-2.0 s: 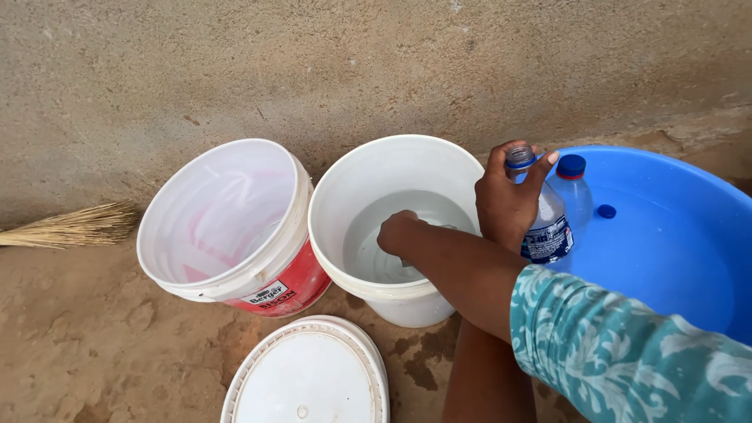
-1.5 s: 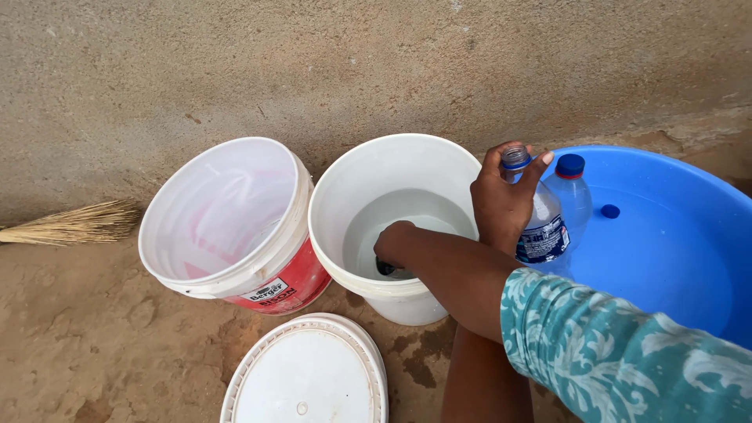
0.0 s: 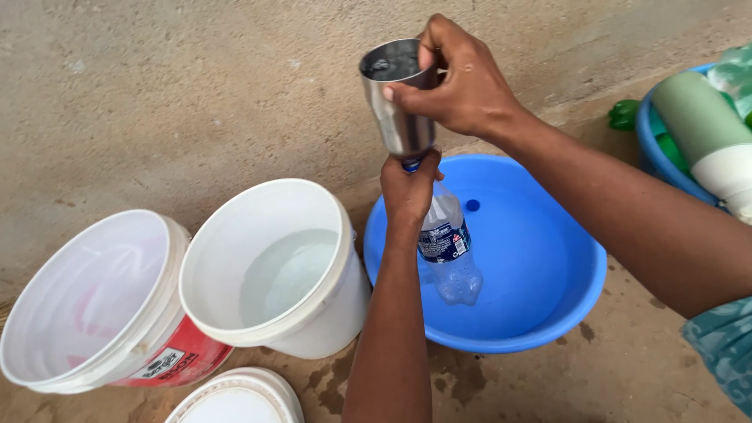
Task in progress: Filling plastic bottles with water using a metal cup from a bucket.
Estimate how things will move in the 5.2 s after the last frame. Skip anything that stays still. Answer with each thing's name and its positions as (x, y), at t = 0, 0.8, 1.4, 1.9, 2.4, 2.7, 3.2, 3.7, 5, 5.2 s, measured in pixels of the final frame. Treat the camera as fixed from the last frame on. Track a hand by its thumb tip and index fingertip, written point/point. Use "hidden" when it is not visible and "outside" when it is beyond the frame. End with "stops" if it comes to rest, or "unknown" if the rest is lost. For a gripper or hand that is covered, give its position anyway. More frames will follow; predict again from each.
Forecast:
stainless steel cup: (399, 103) (463, 135) (463, 134) (483, 112) (469, 112) (461, 122) (459, 121) (472, 109) (478, 167) (481, 168)
clear Thums Up bottle with blue label: (443, 237) (454, 235) (455, 239) (488, 204) (516, 172) (506, 162) (506, 162) (469, 215) (466, 243) (471, 248)
left hand: (437, 150)/(434, 154) (457, 171)/(445, 174) (456, 168)/(447, 173) (409, 145)/(415, 162) (429, 188)/(437, 187) (434, 192)/(451, 194) (438, 189)/(459, 193) (435, 146)/(428, 142) (457, 188)/(434, 182) (458, 199)/(441, 189)
right hand: (398, 94)/(430, 70) (466, 175)/(476, 141) (468, 174)/(479, 146) (472, 117)/(501, 105) (461, 114)/(493, 106) (454, 119)/(487, 110) (451, 117)/(485, 110) (462, 103)/(490, 60) (465, 195)/(478, 129) (470, 199)/(481, 135)

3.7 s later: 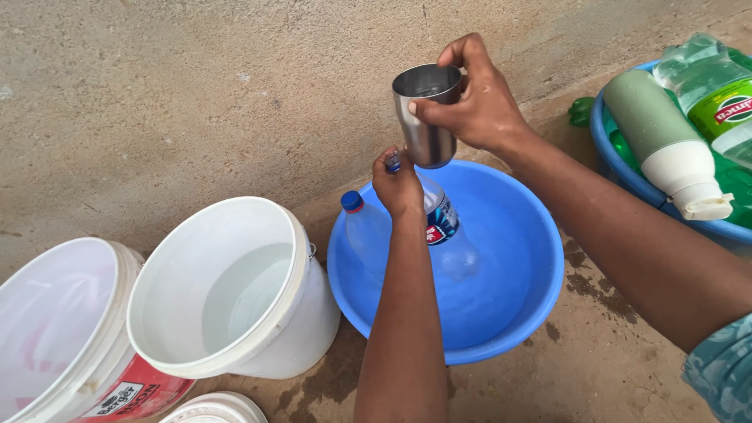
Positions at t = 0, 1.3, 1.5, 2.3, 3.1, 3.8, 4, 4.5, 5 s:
stainless steel cup: (429, 116) (440, 174) (444, 174) (444, 180) (442, 175) (439, 172) stops
clear Thums Up bottle with blue label: (438, 221) (436, 252) (441, 257) (443, 262) stops
left hand: (400, 151)/(394, 147) (423, 195)/(401, 189) (425, 205)/(408, 196) (429, 218)/(416, 199) (435, 218)/(425, 207) (439, 221)/(416, 200) (437, 221)/(415, 202) (430, 219)/(419, 205) (435, 219)/(414, 201)
right hand: (418, 111)/(443, 66) (429, 204)/(439, 135) (434, 208)/(443, 141) (444, 215)/(441, 149) (449, 211)/(438, 143) (449, 204)/(432, 141) (449, 203)/(430, 140) stops

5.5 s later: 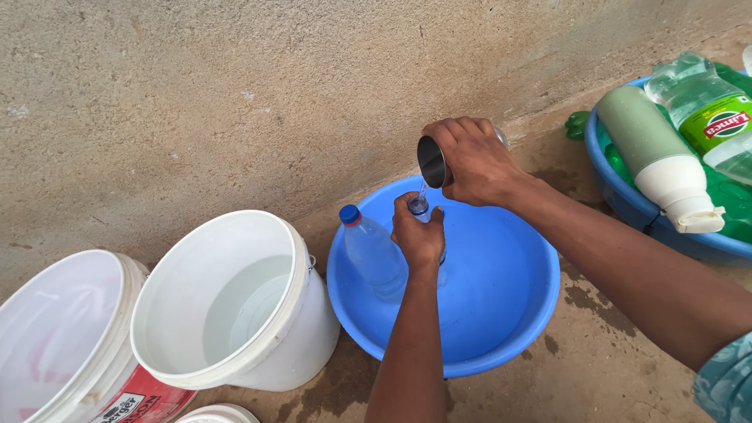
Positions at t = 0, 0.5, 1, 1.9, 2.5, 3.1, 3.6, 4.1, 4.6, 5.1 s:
stainless steel cup: (437, 162) (431, 160) (431, 162) (444, 154) (419, 149) (297, 191) (263, 256) (317, 291) (329, 290) (328, 290)
left hand: (440, 210)/(415, 197) (440, 206)/(414, 194) (439, 205)/(410, 190) (440, 206)/(403, 187) (427, 199)/(395, 175) (245, 186)/(254, 168) (238, 253)/(216, 255) (297, 269)/(287, 263) (312, 276)/(300, 276) (318, 284)/(298, 280)
right hand: (449, 187)/(427, 131) (443, 181)/(420, 129) (446, 180)/(418, 133) (437, 183)/(409, 141) (423, 182)/(416, 113) (271, 185)/(309, 152) (252, 255)/(269, 253) (308, 269)/(311, 269) (310, 270)/(309, 268) (310, 275)/(317, 277)

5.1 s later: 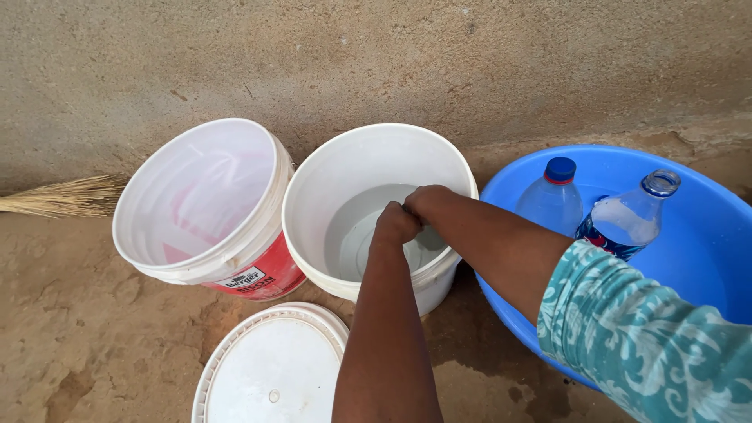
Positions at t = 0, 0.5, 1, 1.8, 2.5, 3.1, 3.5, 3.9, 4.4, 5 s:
stainless steel cup: (428, 235) (393, 186) (453, 90) (692, 76) (661, 134) (664, 139) (664, 133) (663, 132) stops
left hand: (422, 226)/(401, 216) (409, 208)/(380, 198) (472, 86)/(414, 65) (741, 69)/(662, 38) (575, 86)/(578, 117) (593, 95)/(581, 120) (584, 89)/(579, 111) (553, 86)/(586, 102) (559, 86)/(578, 104) (555, 88)/(579, 108)
right hand: (413, 215)/(419, 219) (404, 193)/(410, 193) (478, 94)/(476, 87) (670, 113)/(725, 16) (651, 179)/(673, 99) (662, 180)/(675, 100) (662, 175)/(677, 94) (663, 172)/(678, 91) (664, 172)/(676, 90) (671, 164)/(677, 87)

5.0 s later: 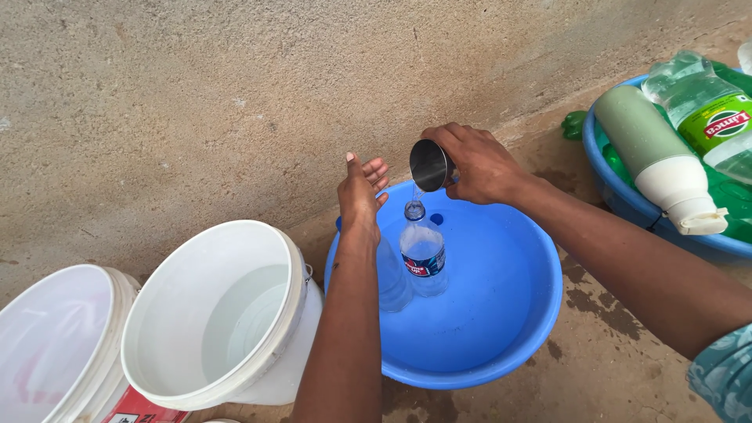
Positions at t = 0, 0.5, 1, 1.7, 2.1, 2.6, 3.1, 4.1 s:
stainless steel cup: (434, 166) (430, 163) (428, 158) (425, 155) (425, 153) (424, 152) stops
right hand: (452, 191)/(427, 136) (450, 188)/(420, 132) (451, 181)/(419, 127) (450, 169)/(415, 123) (448, 167)/(412, 120) (445, 160)/(411, 120) (435, 164)/(406, 123) (433, 161)/(400, 129)

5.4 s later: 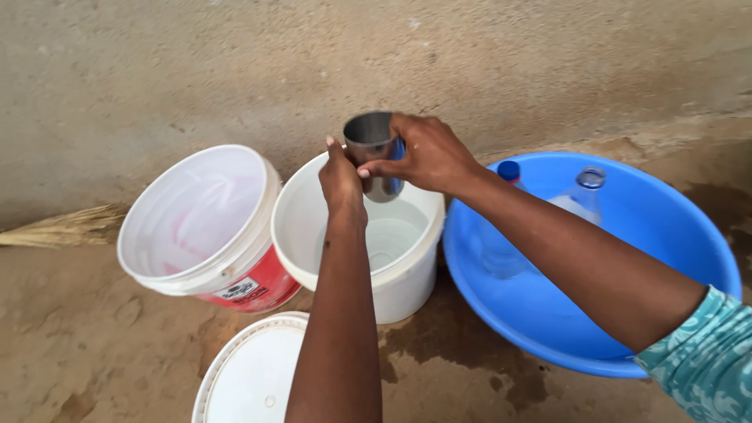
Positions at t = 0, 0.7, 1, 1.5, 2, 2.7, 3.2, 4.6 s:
stainless steel cup: (376, 155) (398, 235) (408, 243) (394, 236) (399, 229) (400, 125) (536, 82) (649, 179)
left hand: (326, 138)/(357, 159) (362, 199)/(366, 215) (371, 198)/(370, 216) (370, 199)/(370, 219) (373, 204)/(378, 216) (361, 114)/(388, 112) (487, 49)/(484, 58) (573, 134)/(571, 167)
right hand: (364, 176)/(395, 144) (374, 230)/(391, 223) (390, 238)/(398, 227) (391, 242)/(396, 228) (392, 230)/(393, 222) (394, 134)/(415, 127) (525, 91)/(586, 13) (633, 218)/(654, 141)

